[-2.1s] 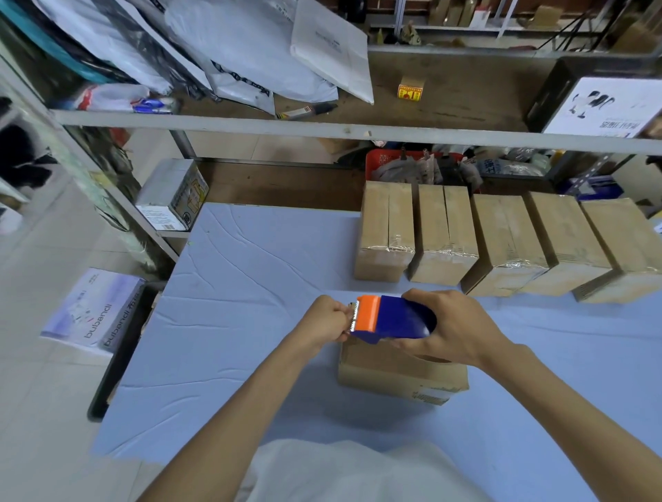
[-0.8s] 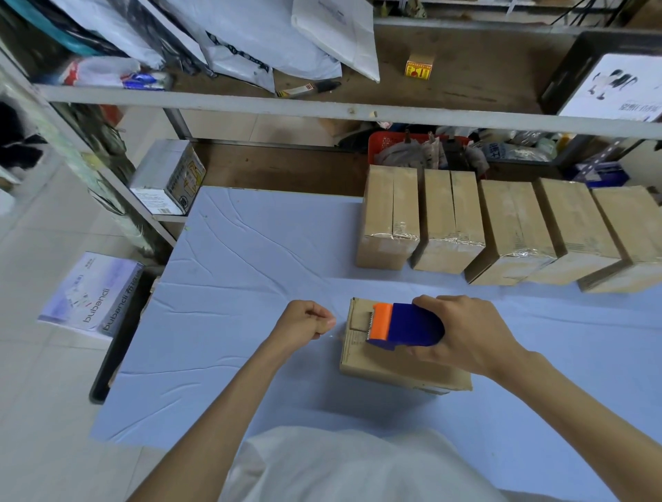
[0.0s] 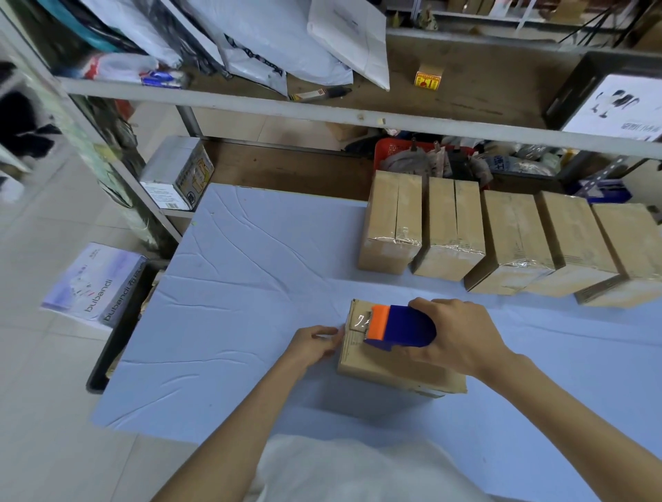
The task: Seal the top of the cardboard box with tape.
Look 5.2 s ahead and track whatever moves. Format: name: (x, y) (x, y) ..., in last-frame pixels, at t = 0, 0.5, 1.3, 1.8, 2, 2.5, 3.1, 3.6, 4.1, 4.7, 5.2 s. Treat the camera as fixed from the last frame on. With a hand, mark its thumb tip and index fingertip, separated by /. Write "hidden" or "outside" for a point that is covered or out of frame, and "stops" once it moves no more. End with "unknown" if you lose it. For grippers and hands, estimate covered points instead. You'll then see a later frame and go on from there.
brown cardboard box: (399, 354) (399, 356) (411, 359) (400, 357) (349, 348) (338, 344) (343, 343) (350, 341) (355, 336) (347, 338) (345, 334)
blue and orange tape dispenser: (400, 326) (401, 327) (446, 340) (447, 347) (394, 337) (377, 330) (426, 338) (468, 353) (455, 356) (427, 339) (470, 341)
left hand: (349, 331)/(339, 333) (362, 318)/(349, 315) (365, 319)/(364, 320) (355, 320)/(352, 320) (311, 312)/(303, 309) (340, 326)/(345, 316) (333, 325)/(343, 314) (334, 326)/(344, 316) (397, 336)/(397, 319) (393, 330)/(389, 312) (408, 333)/(385, 300)
right hand: (398, 345)/(405, 309) (395, 344)/(404, 306) (443, 351)/(431, 296) (442, 358)/(433, 306) (387, 347)/(385, 301) (371, 338)/(368, 291) (425, 351)/(414, 299) (471, 372)/(458, 315) (453, 370)/(442, 320) (438, 348)/(441, 324) (461, 354)/(472, 314)

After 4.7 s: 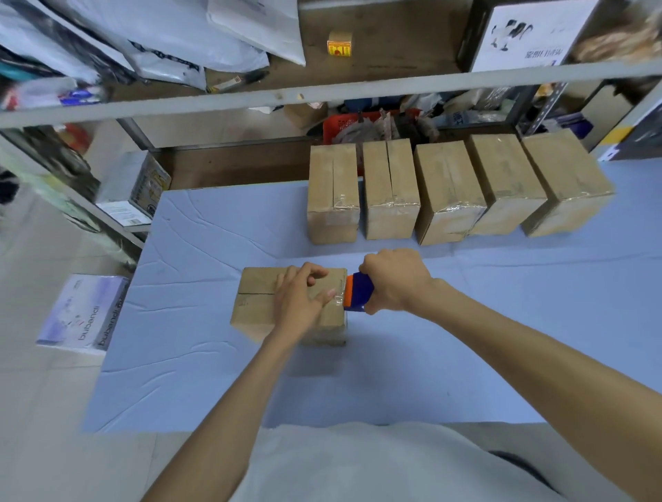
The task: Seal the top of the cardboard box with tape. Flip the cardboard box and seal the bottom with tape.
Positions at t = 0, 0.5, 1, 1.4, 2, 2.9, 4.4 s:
brown cardboard box: (289, 305) (289, 303) (291, 301) (292, 304) (315, 330) (318, 342) (318, 342)
blue and orange tape dispenser: (363, 292) (409, 287) (406, 294) (399, 284) (409, 282) (382, 291) (397, 265)
left hand: (335, 291)/(329, 275) (351, 291)/(327, 266) (327, 262)/(327, 259) (318, 276)/(306, 270) (357, 320)/(328, 276) (336, 277)/(345, 287) (354, 265)/(356, 273)
right hand: (374, 298)/(374, 276) (402, 300)/(408, 262) (397, 305)/(409, 263) (391, 298)/(405, 255) (400, 298)/(418, 259) (381, 319)/(379, 260) (394, 293)/(391, 239)

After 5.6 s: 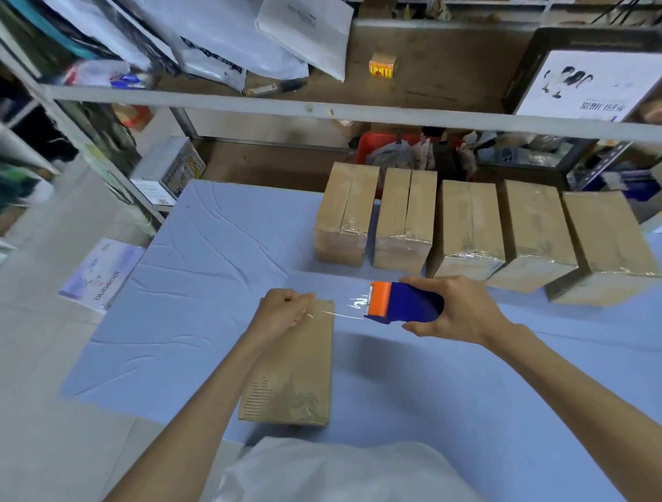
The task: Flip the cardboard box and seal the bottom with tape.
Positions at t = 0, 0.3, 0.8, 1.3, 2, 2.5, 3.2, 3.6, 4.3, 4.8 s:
brown cardboard box: (291, 362) (292, 364) (294, 364) (292, 362) (294, 357) (313, 349) (278, 337) (277, 334) (280, 336) (283, 332)
blue and orange tape dispenser: (405, 302) (398, 294) (398, 293) (396, 296) (394, 297) (377, 289) (337, 280) (366, 296) (362, 306) (368, 305)
left hand: (314, 296)/(307, 312) (315, 292)/(309, 300) (324, 296)/(313, 302) (323, 296)/(295, 290) (341, 315)/(291, 285) (328, 298)/(305, 276) (331, 307)/(311, 278) (325, 312)/(304, 274) (328, 318)/(308, 280) (332, 312)/(307, 278)
right hand: (402, 325)/(400, 273) (396, 315)/(396, 266) (396, 313)/(393, 268) (396, 315)/(394, 270) (393, 315)/(391, 269) (377, 307)/(376, 264) (332, 294)/(340, 255) (365, 313)/(371, 268) (365, 322)/(368, 290) (366, 330)/(373, 284)

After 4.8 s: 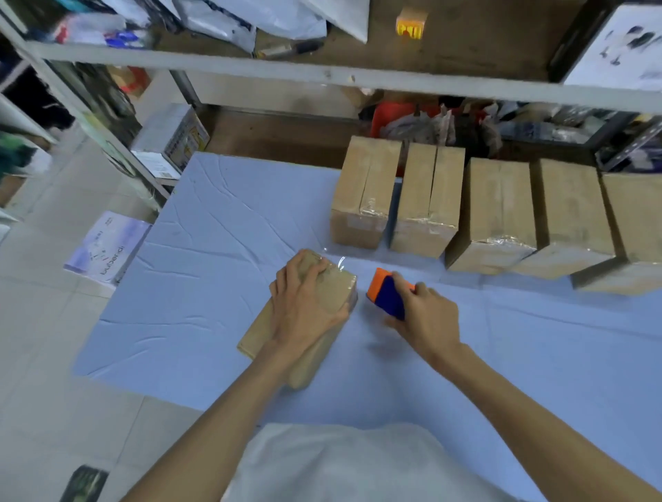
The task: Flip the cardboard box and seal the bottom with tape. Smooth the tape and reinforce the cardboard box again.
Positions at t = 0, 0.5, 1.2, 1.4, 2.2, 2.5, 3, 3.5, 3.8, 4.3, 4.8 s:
brown cardboard box: (299, 320) (298, 321) (295, 325) (284, 329) (250, 316) (251, 321) (248, 321) (253, 321) (254, 320) (267, 313) (271, 304)
blue and orange tape dispenser: (392, 295) (417, 307) (409, 321) stops
left hand: (352, 301)/(325, 264) (351, 303)/(323, 263) (314, 279)/(316, 255) (312, 272)/(297, 241) (275, 267)/(264, 259) (274, 269)/(270, 265) (280, 270)/(270, 253) (283, 264)/(280, 260) (284, 265)/(274, 273) (284, 259)/(277, 247) (294, 254)/(279, 257)
right hand: (385, 319)/(394, 270) (436, 355)/(411, 297) (350, 285)/(367, 266) (336, 286)/(369, 265) (328, 278)/(335, 279) (330, 284)/(335, 281) (324, 278)/(332, 280) (328, 280)/(336, 282) (325, 278)/(332, 284) (341, 272)/(362, 250) (339, 265)/(349, 251)

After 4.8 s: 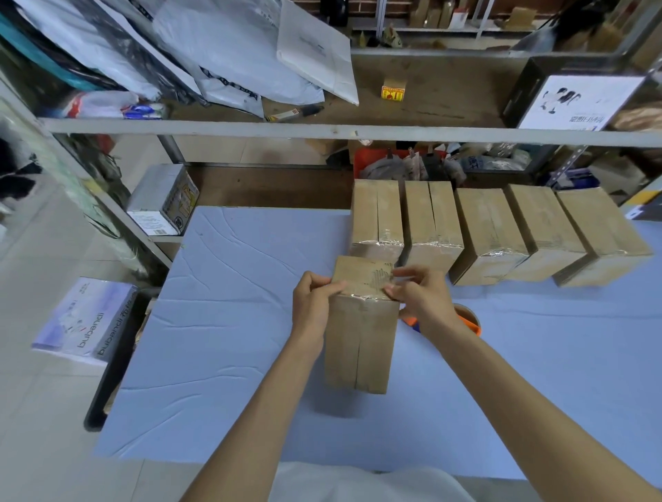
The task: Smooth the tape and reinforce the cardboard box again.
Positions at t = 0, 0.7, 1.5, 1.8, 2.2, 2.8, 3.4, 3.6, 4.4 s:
brown cardboard box: (361, 323) (366, 318) (351, 315) (353, 316) (350, 318) (345, 327) stops
blue and orange tape dispenser: (459, 322) (459, 322) (459, 322) (459, 322) (441, 317) (429, 285) (420, 281) (420, 287) (428, 310)
left hand: (345, 283)/(332, 288) (333, 287)/(333, 288) (333, 325)/(316, 302) (342, 335)/(316, 299) (328, 334)/(307, 301) (358, 301)/(382, 269) (377, 269)/(390, 257) (384, 281)/(398, 274) (379, 288)/(397, 281)
right hand: (386, 287)/(391, 274) (373, 315)/(390, 280) (373, 312)/(378, 297) (375, 324)/(385, 316) (439, 347)/(450, 324) (426, 307)/(432, 298) (414, 307)/(425, 293) (414, 314)/(422, 295) (427, 331)/(421, 293)

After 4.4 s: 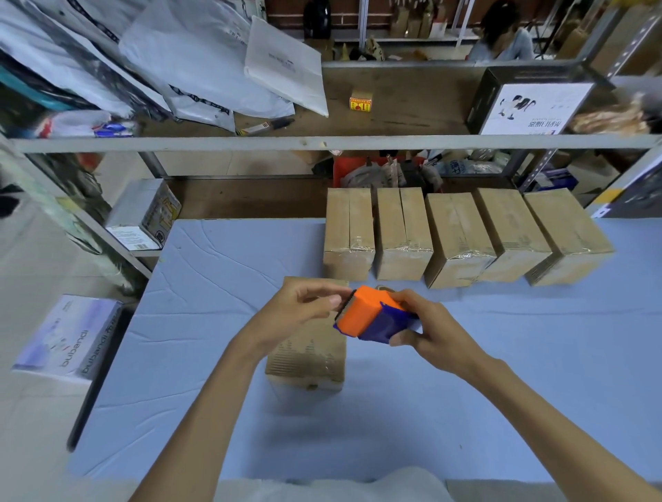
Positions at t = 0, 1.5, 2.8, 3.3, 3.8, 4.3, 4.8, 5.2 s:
brown cardboard box: (309, 336) (309, 336) (318, 333) (315, 332) (317, 335) (316, 334) (309, 332) (337, 323)
blue and orange tape dispenser: (376, 316) (381, 324) (455, 375) (448, 375) (446, 373) (446, 378) (440, 373) (407, 363)
left hand: (338, 295)/(355, 288) (318, 320)/(335, 319) (340, 366)/(308, 340) (337, 368)/(310, 340) (339, 367)/(299, 350) (322, 365)/(289, 336) (346, 349)/(294, 310) (329, 331)/(308, 308)
right hand: (389, 336)/(382, 298) (375, 351)/(377, 307) (451, 402)/(441, 362) (447, 403)/(438, 364) (443, 399)/(435, 360) (445, 402)/(436, 362) (439, 400)/(431, 358) (413, 388)/(404, 345)

